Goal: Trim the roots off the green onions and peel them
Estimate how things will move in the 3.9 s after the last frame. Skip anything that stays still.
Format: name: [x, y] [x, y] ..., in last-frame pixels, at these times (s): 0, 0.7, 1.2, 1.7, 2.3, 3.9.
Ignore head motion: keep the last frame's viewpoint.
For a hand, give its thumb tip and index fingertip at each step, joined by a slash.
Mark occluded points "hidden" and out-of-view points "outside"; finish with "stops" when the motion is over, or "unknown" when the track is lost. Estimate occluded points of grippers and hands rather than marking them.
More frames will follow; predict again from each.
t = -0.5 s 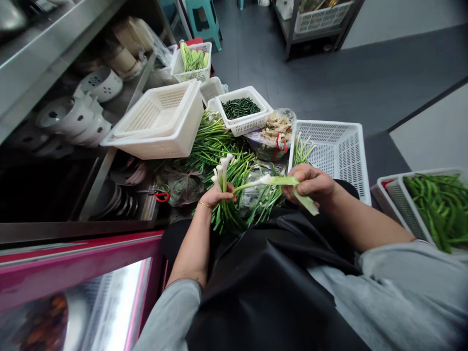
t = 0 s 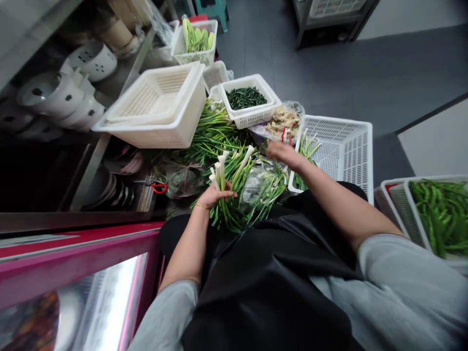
bunch of green onions: [222, 194] [206, 168] [235, 175] [244, 194] [230, 198] [260, 195]
single green onion: hidden hidden [241, 157] [266, 182] [257, 180] hidden
left hand: [236, 192]/[233, 188] [214, 170]/[221, 172] [248, 174]/[243, 171] [261, 200]/[255, 197] [244, 199]/[242, 195] [274, 195]/[272, 190]
right hand: [258, 153]/[256, 153] [241, 165]/[243, 167] [245, 183]/[245, 179] [257, 199]/[266, 198] [374, 150]/[376, 160] [310, 133]/[303, 154]

